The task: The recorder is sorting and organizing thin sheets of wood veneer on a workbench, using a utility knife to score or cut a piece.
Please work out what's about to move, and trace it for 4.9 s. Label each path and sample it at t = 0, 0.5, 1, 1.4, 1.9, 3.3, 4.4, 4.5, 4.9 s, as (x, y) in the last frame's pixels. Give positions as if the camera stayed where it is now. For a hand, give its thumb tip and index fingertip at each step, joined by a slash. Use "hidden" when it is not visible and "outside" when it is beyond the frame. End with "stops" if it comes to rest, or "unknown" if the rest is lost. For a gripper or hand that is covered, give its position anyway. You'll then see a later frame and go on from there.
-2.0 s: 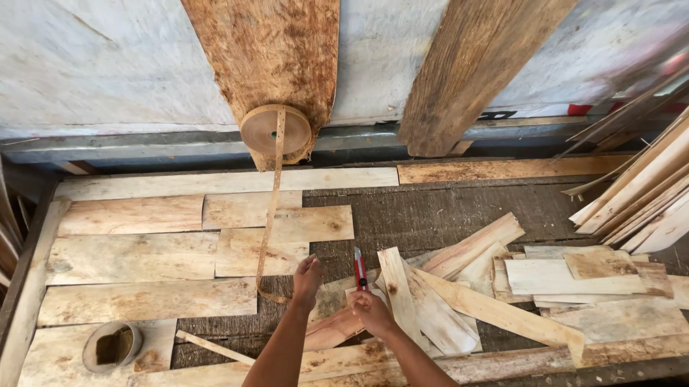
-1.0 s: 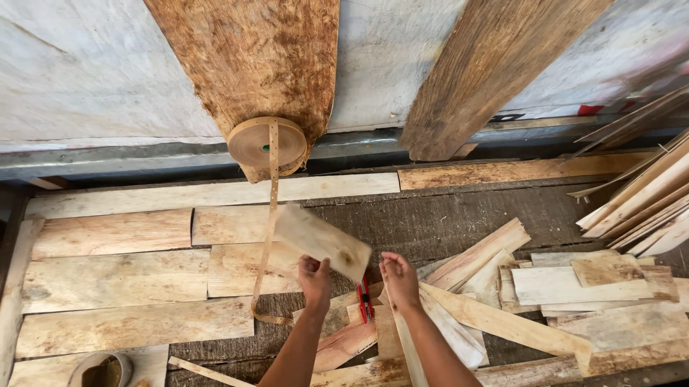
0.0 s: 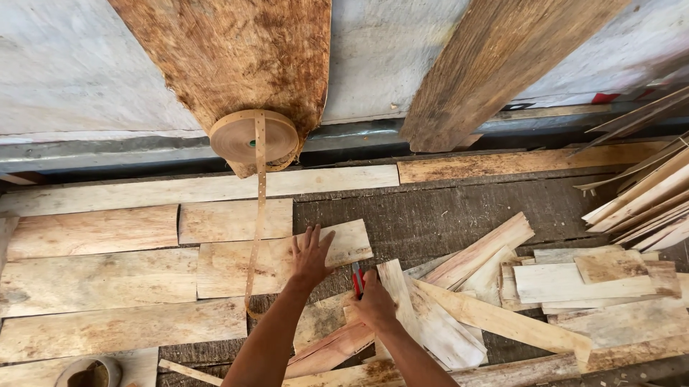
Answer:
short veneer sheet with knot and stamp: (323, 248) (323, 245) (326, 245) (326, 244) (328, 241) (350, 219) (346, 215) stops
left hand: (336, 273)/(331, 230) (335, 269)/(332, 226) (341, 269)/(334, 224) (338, 267)/(335, 223) (340, 265)/(336, 220) (319, 256)/(296, 237) (320, 256)/(303, 234) stops
right hand: (352, 296)/(366, 281) (371, 250)/(379, 240) (374, 247)/(369, 249) (376, 246)/(371, 244) (374, 242)/(371, 246) (395, 224)/(392, 224) (386, 222)/(394, 213) stops

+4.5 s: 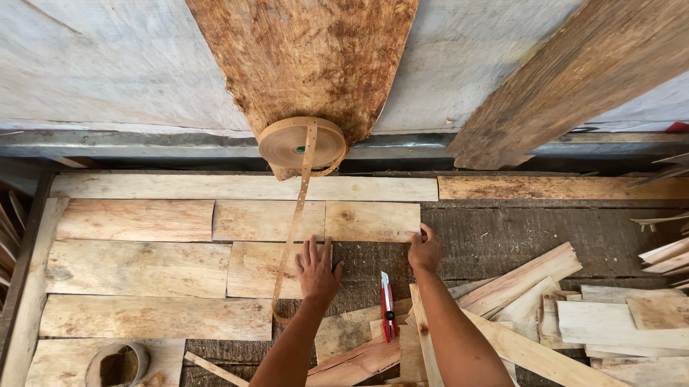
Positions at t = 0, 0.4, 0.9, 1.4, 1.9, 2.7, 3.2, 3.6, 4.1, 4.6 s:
left hand: (341, 262)/(327, 237) (341, 261)/(326, 235) (331, 284)/(309, 256) (320, 293)/(304, 265) (322, 291)/(303, 263) (324, 296)/(303, 261) (325, 292)/(303, 260) (318, 300)/(309, 271) (317, 299)/(307, 273) (324, 319)/(317, 295)
right hand: (413, 234)/(421, 226) (413, 232)/(421, 223) (359, 267)/(364, 253) (326, 279)/(332, 259) (331, 275)/(333, 255) (331, 274)/(333, 253) (332, 291)/(323, 274) (343, 300)/(319, 277) (337, 297)/(332, 277) (359, 327)/(356, 306)

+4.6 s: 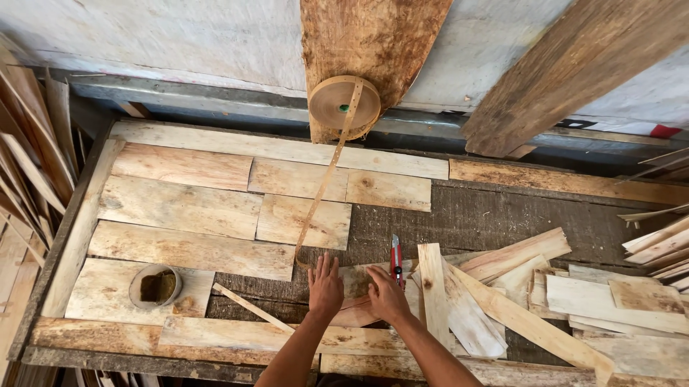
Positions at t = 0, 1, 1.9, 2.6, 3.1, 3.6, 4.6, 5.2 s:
long speckled veneer strip: (323, 340) (323, 340) (296, 348) (295, 334) (358, 347) (378, 356) (478, 332) (573, 354)
thin veneer sliver: (254, 309) (231, 323) outside hidden hidden hidden hidden hidden
left hand: (339, 278)/(334, 257) (284, 336)/(292, 319) (280, 362)/(278, 351) (258, 338)/(274, 324) (312, 352)/(332, 321) (359, 345)/(353, 339) (438, 348)/(441, 310) (517, 366)/(516, 329)
right hand: (370, 285)/(369, 268) (354, 323)/(352, 306) (292, 372)/(295, 334) (327, 348)/(324, 330) (358, 358)/(377, 348) (394, 370)/(398, 339) (480, 351)/(482, 316) (573, 367)/(575, 333)

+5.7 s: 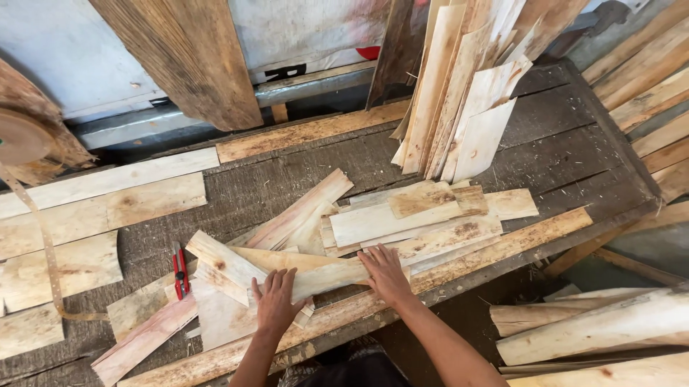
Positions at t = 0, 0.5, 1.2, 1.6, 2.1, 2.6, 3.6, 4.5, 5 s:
long speckled veneer strip: (361, 269) (414, 238) (531, 221) (557, 223) (583, 217) (568, 224) stops
wide veneer sheet with dark end: (452, 254) (452, 254) (452, 254) (452, 254) (452, 254) (452, 254) (392, 220) (364, 258) (340, 281)
white rectangular veneer strip: (391, 220) (391, 220) (391, 220) (391, 220) (391, 220) (391, 220) (375, 201) (342, 219) (376, 210)
long yellow veneer strip with hooked end: (291, 260) (291, 260) (291, 260) (291, 260) (291, 260) (291, 260) (327, 265) (289, 256) (289, 256)
left hand: (310, 301)/(292, 269) (352, 281)/(338, 253) (460, 249)/(458, 238) (480, 250)/(487, 239) (461, 260)/(461, 253) (426, 264)/(421, 255) (368, 263)/(359, 256) (339, 267)/(339, 262) (310, 285)/(312, 281)
right hand: (366, 280)/(358, 252) (408, 256)/(400, 230) (507, 241)/(498, 218) (507, 249)/(502, 232) (515, 234)/(520, 228) (481, 229)/(483, 220) (424, 203)/(417, 198) (400, 232)/(398, 230) (409, 211)/(407, 210)

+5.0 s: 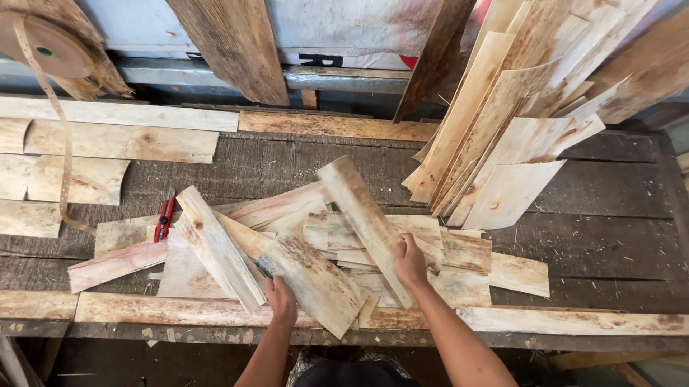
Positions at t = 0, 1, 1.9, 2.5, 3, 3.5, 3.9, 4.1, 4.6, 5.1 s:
wide veneer sheet with dark end: (310, 283) (319, 289) (321, 284) (298, 271) (317, 268) (260, 248) (249, 239) (246, 186) (245, 235) (213, 249)
white rectangular veneer strip: (368, 226) (359, 219) (382, 197) stops
pale wide veneer sheet: hidden (333, 238) (342, 236) (345, 282) (290, 231) (277, 234) (239, 191) (258, 241) stops
narrow veneer strip with knot: (221, 247) (221, 247) (221, 247) (221, 247) (221, 247) (221, 247) (221, 247) (221, 247) (221, 247) (247, 251)
left hand: (278, 276)/(282, 272) (287, 287)/(289, 284) (290, 285)/(291, 283) (309, 278)/(313, 274) (281, 265)/(283, 257) (207, 243)/(218, 239) (197, 241)/(208, 240) (192, 237)/(204, 243) (222, 242)/(228, 237) (177, 250)/(185, 247)
right hand: (401, 239)/(401, 238) (366, 259)/(369, 227) (353, 220)/(348, 208) (339, 255)/(337, 247) (349, 246)/(354, 241) (298, 234)/(303, 228) (288, 214)/(292, 210) (291, 212)/(297, 206) (277, 255)/(274, 257) (252, 258)/(251, 251)

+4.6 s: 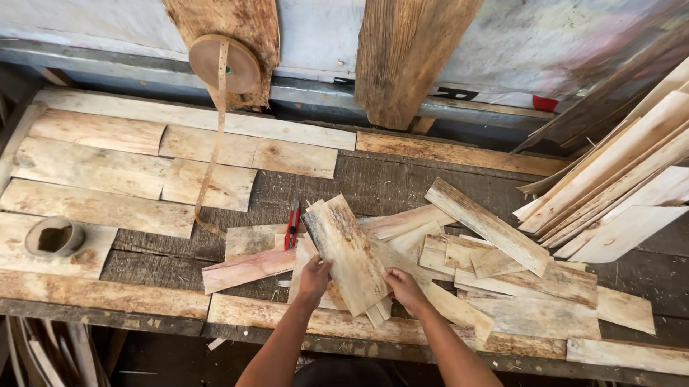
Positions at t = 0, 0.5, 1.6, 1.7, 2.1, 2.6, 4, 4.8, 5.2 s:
red utility knife: (293, 227) (293, 227) (293, 227) (293, 227) (293, 227) (293, 227) (275, 209) stops
wide veneer sheet with dark end: (347, 254) (311, 266) (294, 267) (300, 266) (299, 265) (261, 248) (234, 229) (236, 241) (235, 242)
narrow veneer strip with knot: (377, 310) (356, 270) (344, 251) (348, 246) (360, 246) (362, 253) stops
left hand: (331, 260)/(334, 255) (288, 266)/(290, 263) (273, 249)/(275, 250) (283, 249)/(285, 252) (284, 247)/(286, 248) (248, 230)/(255, 221) (264, 235)/(278, 210) (276, 252)/(272, 208) (279, 236)/(277, 214)
right hand: (383, 276)/(378, 277) (365, 277)/(362, 270) (308, 275)/(322, 241) (317, 272)/(330, 242) (337, 260)/(343, 234) (326, 241)/(327, 221) (285, 228)/(294, 201) (287, 233)/(296, 209) (283, 232)/(291, 211)

